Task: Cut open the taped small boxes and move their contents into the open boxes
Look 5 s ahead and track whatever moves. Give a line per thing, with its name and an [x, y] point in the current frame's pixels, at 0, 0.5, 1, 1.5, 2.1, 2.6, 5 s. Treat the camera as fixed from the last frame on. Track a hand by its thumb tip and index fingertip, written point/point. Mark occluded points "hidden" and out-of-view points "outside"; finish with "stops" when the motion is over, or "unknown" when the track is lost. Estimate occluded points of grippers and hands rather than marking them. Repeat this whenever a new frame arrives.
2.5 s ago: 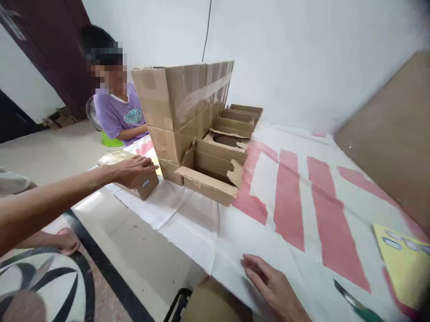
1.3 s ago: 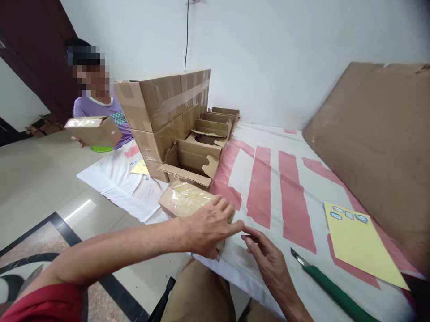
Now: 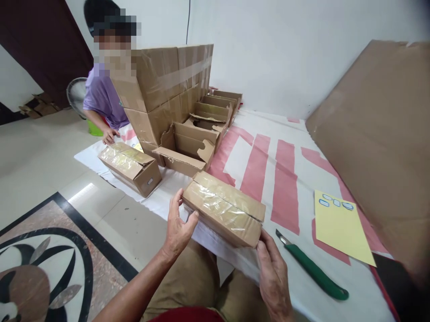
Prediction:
small taped cardboard box: [223, 210] [225, 208] [234, 214] [237, 214] [228, 210] [226, 213] [238, 225]
small blue-edged white sticker: hidden hidden hidden hidden [256, 233] hidden [345, 217]
left hand: [194, 209]/[182, 189] [193, 205]/[183, 186] [205, 214]/[197, 199] [202, 208]/[198, 201] [188, 197]/[185, 198] [193, 203]/[192, 203] [208, 225]/[202, 208]
right hand: [259, 240]/[253, 223] [263, 234]/[254, 220] [275, 240]/[263, 225] [301, 265]/[298, 255] [250, 271]/[258, 248] [264, 248]/[257, 239] [260, 273]/[265, 244]

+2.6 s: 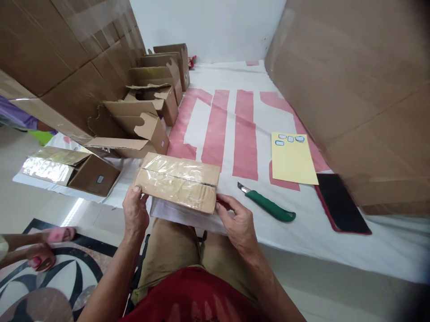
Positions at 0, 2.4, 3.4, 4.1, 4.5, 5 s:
small taped cardboard box: [178, 183] [197, 190] [202, 187] [195, 185] [199, 183] [199, 186]
left hand: [138, 185]/[143, 185] [152, 202]/[148, 187] [153, 202]/[156, 189] [150, 187]/[148, 174] [158, 177]/[156, 163] [134, 162]/[133, 156]
right hand: [217, 202]/[211, 196] [217, 225]/[222, 197] [215, 209]/[225, 197] [261, 206]/[262, 194] unknown

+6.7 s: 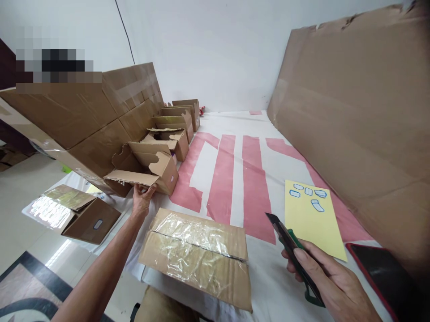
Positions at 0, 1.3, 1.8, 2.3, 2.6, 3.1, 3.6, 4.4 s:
small taped cardboard box: [197, 257] [197, 257] [197, 257] [193, 255] [191, 252] [190, 254] [193, 254] [187, 280]
green utility knife: [296, 255] [295, 262] [271, 257] [188, 233] [178, 230] [194, 241] [320, 260] hidden
open cardboard box with notched flaps: [144, 168] [154, 155] [146, 157] stops
left hand: [157, 183]/[146, 183] [165, 167]/[153, 162] [143, 235]/[148, 209] [157, 242]/[162, 213] [157, 243]/[162, 212] [155, 244]/[163, 214] [153, 241]/[152, 212] [137, 281]/[144, 270]
right hand: [294, 249]/[288, 258] [292, 254]/[288, 261] [272, 268]/[268, 257] [193, 235]/[198, 236] [185, 234]/[192, 237] [205, 245]/[212, 257] [316, 269]/[307, 258] [191, 276]/[188, 274]

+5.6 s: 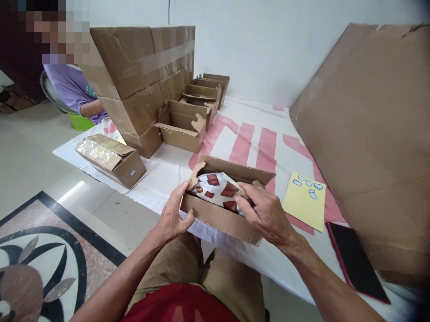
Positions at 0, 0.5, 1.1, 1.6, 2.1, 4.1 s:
small taped cardboard box: [226, 201] [237, 210] [237, 210] [237, 210] [237, 210] [191, 164]
white and red Super Meal pouch: [216, 191] [282, 173] [206, 165] [235, 19] [179, 114] [173, 131]
left hand: [188, 209]/[188, 182] [171, 198]/[172, 178] [173, 166]/[169, 151] [186, 35]/[180, 33] [163, 123]/[158, 120] [167, 176]/[165, 175]
right hand: [237, 194]/[230, 190] [293, 183]/[283, 177] [248, 175]/[251, 130] [252, 64]/[258, 69] [200, 124]/[199, 119] [204, 187]/[216, 162]

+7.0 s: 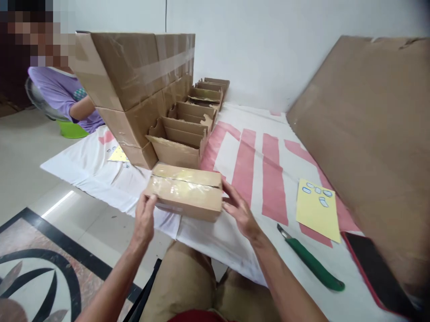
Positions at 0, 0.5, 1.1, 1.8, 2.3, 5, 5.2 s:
small taped cardboard box: [183, 191] [221, 211] [268, 255] [202, 213] [187, 203] hidden [211, 228]
small blue-edged white sticker: hidden hidden hidden [240, 224] [209, 214] [323, 219] [323, 219]
left hand: [155, 192]/[156, 192] [199, 214]/[187, 201] [280, 310]/[296, 290] [161, 209]/[161, 208] [157, 204]/[158, 197] unknown
right hand: [222, 202]/[219, 178] [289, 232]/[279, 221] [320, 270]/[305, 246] [249, 279]/[257, 244] [255, 245]/[248, 236] [345, 230]/[328, 220] [300, 260]/[295, 239]

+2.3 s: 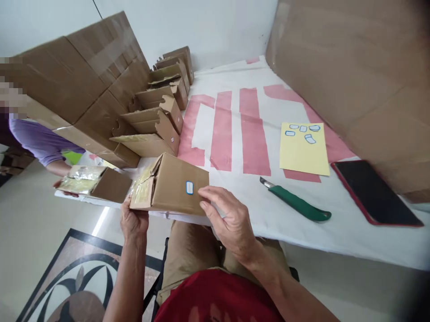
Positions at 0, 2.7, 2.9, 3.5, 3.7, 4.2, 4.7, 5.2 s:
small taped cardboard box: [168, 185] hidden [191, 198] [200, 182] [200, 181] [200, 179] [195, 182] [199, 184]
green utility knife: [296, 202] [296, 202] [296, 202] [274, 194] [280, 193] [209, 163] [177, 166] [167, 170]
small blue-edged white sticker: [189, 188] [304, 155] [304, 155] [304, 155] [304, 155] hidden hidden hidden
right hand: [204, 199]/[194, 192] [328, 159]/[313, 155] [272, 201]/[267, 184] [265, 200]/[267, 185] [287, 200]/[283, 192] [221, 166]/[218, 168] [188, 168]/[195, 169] [185, 173]/[190, 179]

